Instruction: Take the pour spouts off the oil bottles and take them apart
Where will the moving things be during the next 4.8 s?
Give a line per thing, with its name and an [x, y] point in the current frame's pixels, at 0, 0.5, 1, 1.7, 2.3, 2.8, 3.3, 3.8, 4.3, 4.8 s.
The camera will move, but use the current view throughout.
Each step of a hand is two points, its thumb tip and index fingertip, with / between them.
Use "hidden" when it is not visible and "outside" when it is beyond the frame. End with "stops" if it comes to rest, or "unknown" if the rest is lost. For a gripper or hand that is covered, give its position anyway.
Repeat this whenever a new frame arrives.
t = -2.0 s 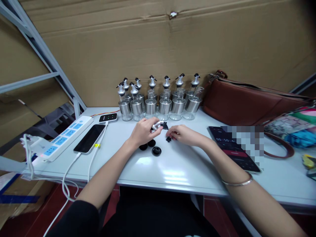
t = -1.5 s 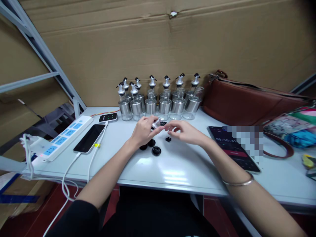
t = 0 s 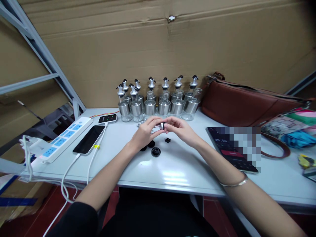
left hand: [164, 131]/[166, 122] [167, 134]/[166, 124] [165, 132]/[163, 123] [166, 130]/[166, 120] [170, 132]/[166, 121] [173, 135]/[164, 125] [175, 142]/[162, 132] [171, 132]/[162, 135] [163, 120]/[153, 134] [157, 121]/[151, 132]
right hand: [164, 125]/[163, 124] [164, 126]/[167, 126] [162, 126]/[166, 125] [166, 121]/[165, 121] [166, 119]/[168, 127] [165, 119]/[168, 131] [164, 119]/[170, 135] [166, 117]/[173, 131] [165, 124]/[174, 138] [164, 121]/[167, 134]

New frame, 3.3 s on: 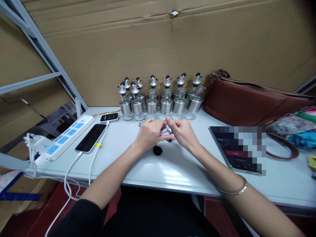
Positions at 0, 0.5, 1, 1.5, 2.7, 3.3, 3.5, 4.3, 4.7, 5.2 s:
silver pour spout body: [166, 128] [167, 125] [165, 129] [161, 125] [132, 109] [140, 120] [141, 122] [140, 120] [137, 122] hidden
black spout stopper: hidden hidden [168, 130] [164, 125] [171, 121] [161, 143] [161, 144] [158, 148] stops
left hand: [177, 142]/[164, 131] [172, 132]/[163, 134] [165, 119]/[154, 133] [159, 121]/[153, 131] [136, 103]/[134, 117] [139, 120]/[139, 123] [140, 123]/[138, 125] [137, 119]/[138, 123] [134, 123]/[134, 122] [148, 125]/[144, 117]
right hand: [165, 118]/[172, 134] [168, 116]/[175, 130] [167, 124]/[176, 138] [166, 120]/[168, 134] [167, 123]/[166, 123] [168, 142]/[161, 145] [164, 146]/[158, 145] [159, 154]/[157, 147] [159, 149]/[158, 143] [160, 141]/[158, 142]

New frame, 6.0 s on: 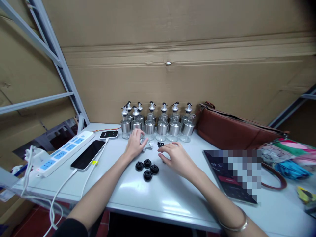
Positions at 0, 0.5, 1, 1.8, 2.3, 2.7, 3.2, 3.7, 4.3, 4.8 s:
glass and steel oil bottle: [137, 126] [138, 126] [143, 128] [146, 131] [142, 134] [143, 126] [138, 130] [139, 131] [139, 127] [139, 127]
silver pour spout body: [136, 113] [137, 111] [166, 125] [175, 139] [174, 141] [194, 136] [185, 133] [183, 133] [181, 135] [173, 140]
black spout stopper: [136, 117] [137, 115] [161, 126] [169, 139] [169, 142] [188, 132] [180, 131] [179, 131] [177, 132] hidden
left hand: [146, 137]/[144, 134] [140, 117]/[136, 113] [165, 122]/[160, 119] [171, 138]/[168, 140] [169, 142]/[166, 143] [162, 118]/[154, 122] [145, 114]/[140, 117] [143, 121]/[141, 114] [137, 118]/[130, 112] [172, 133]/[170, 120]
right hand: [160, 154]/[158, 154] [161, 151]/[159, 153] [168, 139]/[171, 143] [182, 135]/[183, 150] [178, 136]/[180, 151] [202, 132]/[191, 145] [192, 132]/[186, 144] [191, 133]/[186, 146] [188, 133]/[184, 147] [176, 134]/[178, 149]

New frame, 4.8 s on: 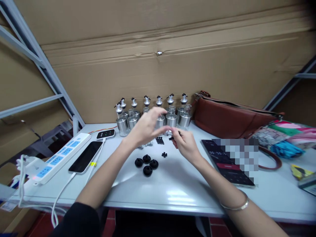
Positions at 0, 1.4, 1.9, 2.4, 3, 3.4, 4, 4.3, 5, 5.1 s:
silver pour spout body: [169, 133] [146, 130] [146, 131] [147, 131] [147, 132] [150, 134] [155, 141] stops
left hand: [168, 126]/[165, 113] [150, 133]/[146, 129] [151, 134]/[148, 130] [152, 134]/[148, 131] [152, 135]/[149, 131] [154, 138]/[150, 135] [154, 145]/[154, 145] [160, 147]/[155, 145] stops

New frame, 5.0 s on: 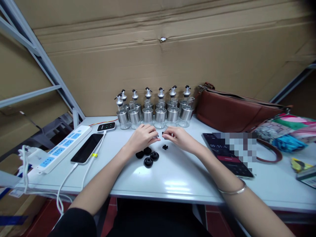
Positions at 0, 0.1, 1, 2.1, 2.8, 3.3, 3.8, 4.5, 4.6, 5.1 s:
silver pour spout body: [157, 136] [157, 136] [156, 137] [155, 136] [155, 134] [161, 129] [159, 130] [160, 132] [160, 132] [163, 136]
small black spout cap: [163, 134] [163, 134] [166, 144] hidden hidden hidden hidden hidden hidden hidden
bunch of small black caps: [165, 147] [165, 147] [165, 147] [170, 152] stops
left hand: [160, 140]/[156, 137] [161, 140]/[156, 137] [161, 140]/[156, 137] [160, 139]/[156, 136] [160, 134]/[158, 134] [160, 131]/[158, 130] [158, 132]/[159, 131] [163, 138]/[162, 128] [162, 138]/[162, 128] [165, 142]/[166, 132]
right hand: [162, 135]/[165, 139] [164, 136]/[164, 140] [165, 139]/[167, 146] [165, 148]/[170, 154] [162, 138]/[165, 143] [164, 127]/[163, 126] [163, 128]/[162, 128] [162, 128]/[162, 132] [162, 128]/[162, 131] [163, 125]/[164, 136]

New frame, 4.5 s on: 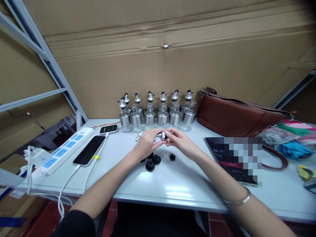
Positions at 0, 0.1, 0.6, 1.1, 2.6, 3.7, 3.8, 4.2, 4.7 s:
silver pour spout body: [162, 136] [162, 135] [166, 139] [164, 138] [158, 134] [157, 134] [156, 134] [154, 133] [148, 128]
left hand: [165, 142]/[165, 132] [165, 142]/[164, 132] [167, 145]/[168, 135] [166, 144]/[167, 135] [162, 139]/[163, 132] [162, 140]/[163, 132] [161, 140]/[162, 132] [159, 138]/[160, 132] [149, 127]/[150, 126]
right hand: [165, 131]/[164, 135] [164, 131]/[164, 135] [165, 129]/[166, 139] [166, 130]/[165, 146] [162, 139]/[162, 138] [161, 134]/[163, 135] [161, 135]/[163, 135] [162, 139]/[161, 137] [166, 135]/[161, 136]

